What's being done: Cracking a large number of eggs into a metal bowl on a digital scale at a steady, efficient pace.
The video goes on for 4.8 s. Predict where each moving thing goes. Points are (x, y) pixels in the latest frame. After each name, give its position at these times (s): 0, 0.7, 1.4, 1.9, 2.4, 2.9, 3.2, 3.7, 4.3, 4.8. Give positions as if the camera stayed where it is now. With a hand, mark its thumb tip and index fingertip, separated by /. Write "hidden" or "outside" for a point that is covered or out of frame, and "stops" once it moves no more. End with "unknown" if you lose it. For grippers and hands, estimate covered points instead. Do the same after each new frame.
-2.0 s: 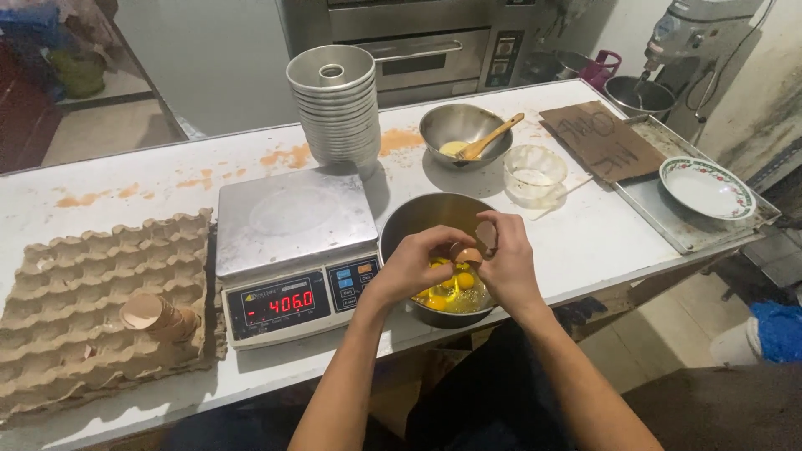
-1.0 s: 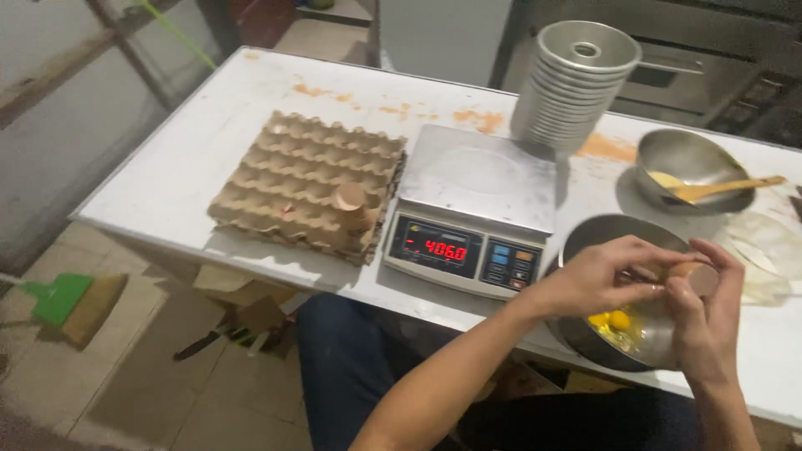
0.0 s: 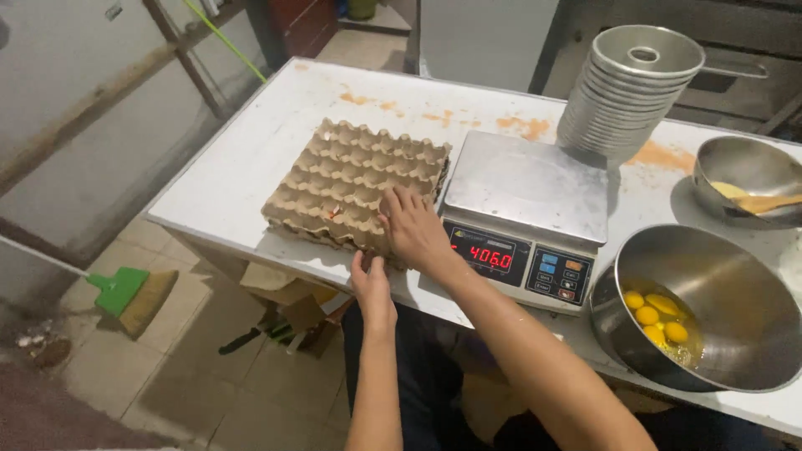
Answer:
empty cardboard egg tray: (358, 183) (348, 179) (279, 143) (195, 193) (218, 187) stops
stack of nested eggshells: (394, 206) (390, 194) (295, 165) (211, 207) (226, 216) (232, 216) stops
cracked brown eggshell: (422, 186) (382, 176) (285, 141) (195, 188) (209, 205) (214, 205) (214, 205) hidden hidden hidden
brown egg: hidden hidden (316, 226) (316, 226) (316, 226) (315, 224) (308, 223) (569, 379) outside (749, 316)
left hand: (379, 258)/(358, 251) (352, 212)/(345, 229) (251, 169)/(260, 179) (161, 214)/(177, 237) (185, 229)/(193, 248) (323, 234)/(316, 212) (319, 230)/(304, 209) (585, 394)/(585, 360) (742, 336)/(729, 300) (760, 335)/outside
right hand: (379, 214)/(386, 192) (522, 359)/(529, 328) (547, 402)/(556, 374) (541, 396)/(554, 373) (542, 400)/(552, 378) (533, 420)/(550, 381) (530, 421)/(544, 394) (593, 420)/(611, 377) outside (785, 312)/(769, 295)

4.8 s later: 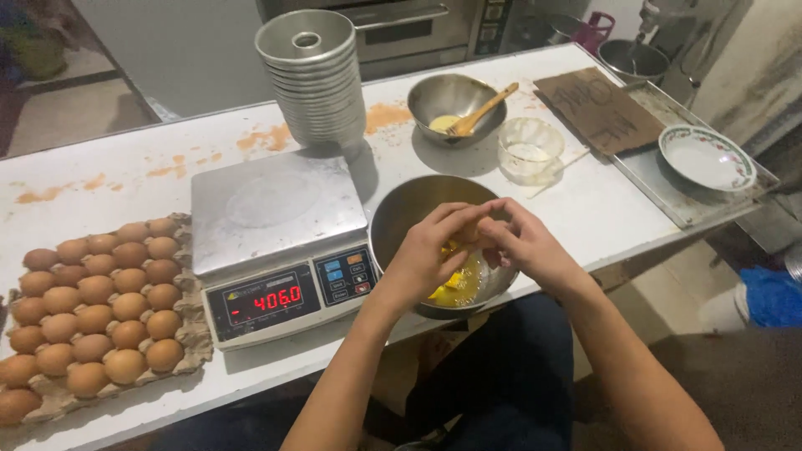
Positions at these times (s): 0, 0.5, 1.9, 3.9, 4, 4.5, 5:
large steel mixing bowl: (441, 243) (441, 243) (441, 243) (441, 243) (456, 242) (454, 247) (485, 217)
brown egg: (474, 233) (464, 230) (457, 232) outside outside outside outside
left hand: (477, 251)/(486, 209) (460, 253)/(461, 214) (451, 253)/(468, 218) outside outside outside outside
right hand: (483, 223)/(477, 209) (472, 244)/(457, 209) (468, 236)/(471, 193) (534, 224)/(520, 236) (521, 231)/(520, 237) (519, 250)/(511, 263) (555, 214)/(557, 219)

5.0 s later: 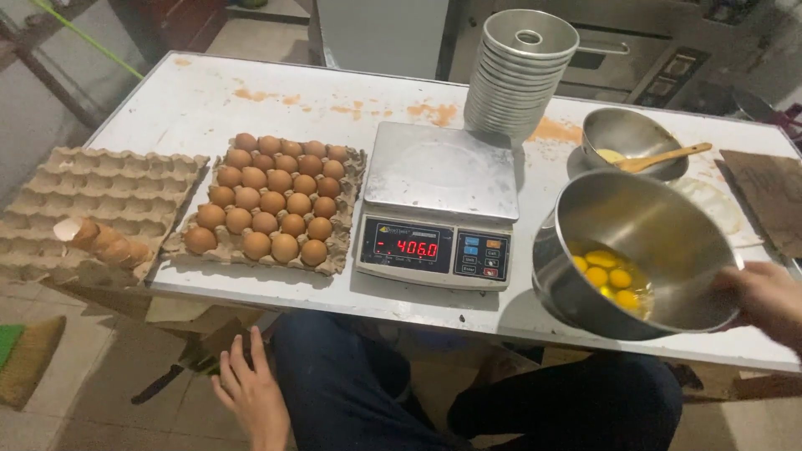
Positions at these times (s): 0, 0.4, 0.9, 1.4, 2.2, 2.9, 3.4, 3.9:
large steel mixing bowl: (637, 256) (550, 147) (458, 126) (463, 121) stops
brown egg: (313, 253) (313, 253) (313, 253) (313, 253) (445, 286) (548, 99) (557, 73) (494, 71)
left hand: (259, 374)/(252, 337) (364, 338)/(333, 309) (356, 338)/(342, 311) (329, 291)/(314, 269) (470, 292)/(450, 261) (286, 251)/(281, 247) (277, 253)/(275, 248) (266, 256)/(262, 248)
right hand: (714, 284)/(711, 290) (623, 165)/(609, 174) (530, 122)/(530, 142) (556, 278)/(539, 266) (469, 308)/(464, 259) (544, 106)/(549, 72) (537, 92)/(551, 52) (479, 92)/(489, 49)

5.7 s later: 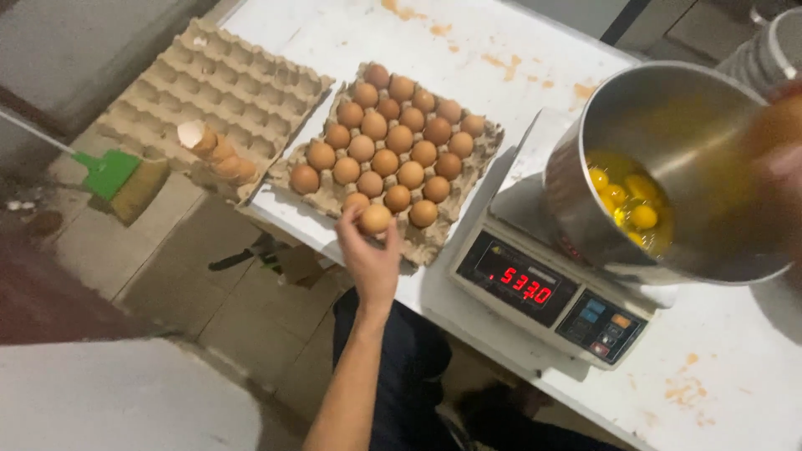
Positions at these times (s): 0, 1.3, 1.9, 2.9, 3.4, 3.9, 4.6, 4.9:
brown egg: (777, 132) (419, 239) stops
brown egg: (375, 219) outside outside hidden hidden hidden (396, 221) (396, 221)
brown egg: (356, 204) (356, 204) (356, 204) (356, 204) (358, 210) (358, 207) (356, 220) (439, 282)
left hand: (396, 223)/(361, 206) (382, 234)/(370, 216) (385, 227)/(372, 215) (371, 227)/(360, 217) (365, 219)/(341, 203) (373, 218)/(345, 203) (365, 221)/(350, 211) (342, 208)/(354, 218)
right hand: (488, 378)/(465, 166) outside outside outside unknown

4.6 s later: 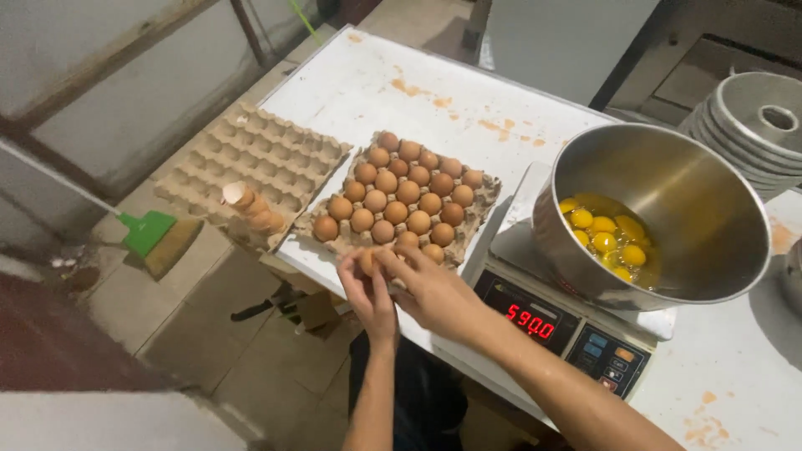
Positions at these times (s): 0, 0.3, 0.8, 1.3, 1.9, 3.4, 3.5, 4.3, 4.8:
brown egg: (370, 261) (444, 315) outside outside (726, 180) (751, 147) (709, 152) hidden hidden
brown egg: (326, 228) (326, 228) (324, 231) (384, 249) (384, 250) (332, 260) (332, 263) (378, 256) outside
left hand: (377, 260)/(364, 252) (357, 249)/(368, 259) (339, 227)/(317, 218) (376, 244)/(377, 236) (378, 248)/(379, 231) (329, 267)/(317, 254) (330, 268)/(317, 254) (386, 264)/(370, 251) (413, 242)/(405, 228)
right hand: (395, 289)/(376, 245) (443, 323)/(433, 292) outside (799, 228)/outside (706, 189)/(732, 167) (708, 163)/(736, 146) (659, 177)/(673, 136) (402, 285)/(391, 240) outside

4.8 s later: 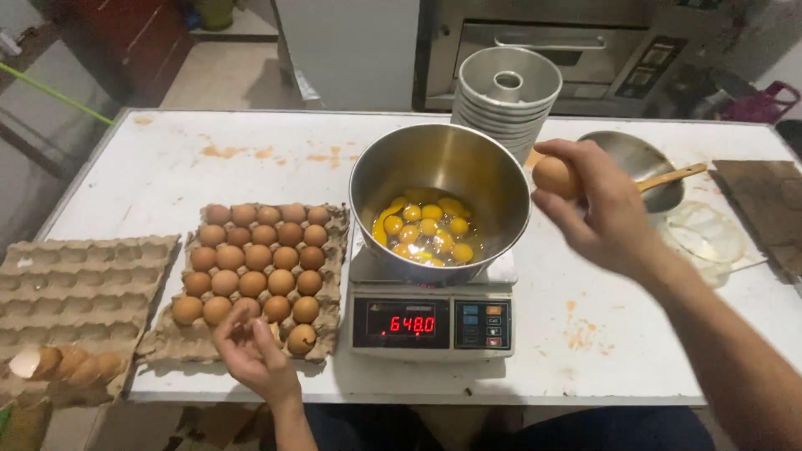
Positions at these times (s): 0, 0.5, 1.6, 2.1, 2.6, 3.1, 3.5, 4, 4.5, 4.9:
brown egg: (556, 177) (545, 134) (469, 132) (473, 133) (414, 149) (209, 342) stops
brown egg: (217, 309) (217, 309) (217, 309) (217, 309) (217, 309) (217, 309) hidden hidden hidden (214, 288)
left hand: (259, 320)/(246, 309) (279, 312)/(264, 301) (273, 314)/(255, 304) (229, 336)/(215, 328) (172, 377)/(158, 378) (169, 371)/(159, 373) (178, 365)/(161, 370) (179, 368)/(162, 371) (180, 363)/(161, 367) (181, 359)/(162, 365)
right hand: (536, 199)/(538, 155) (525, 153)/(528, 117) (451, 142)/(459, 122) (451, 139)/(458, 144) (410, 210)/(401, 188) (217, 331)/(205, 310) (242, 315)/(227, 306) (225, 307)/(222, 300) (230, 310)/(229, 301) (229, 287)/(224, 263)

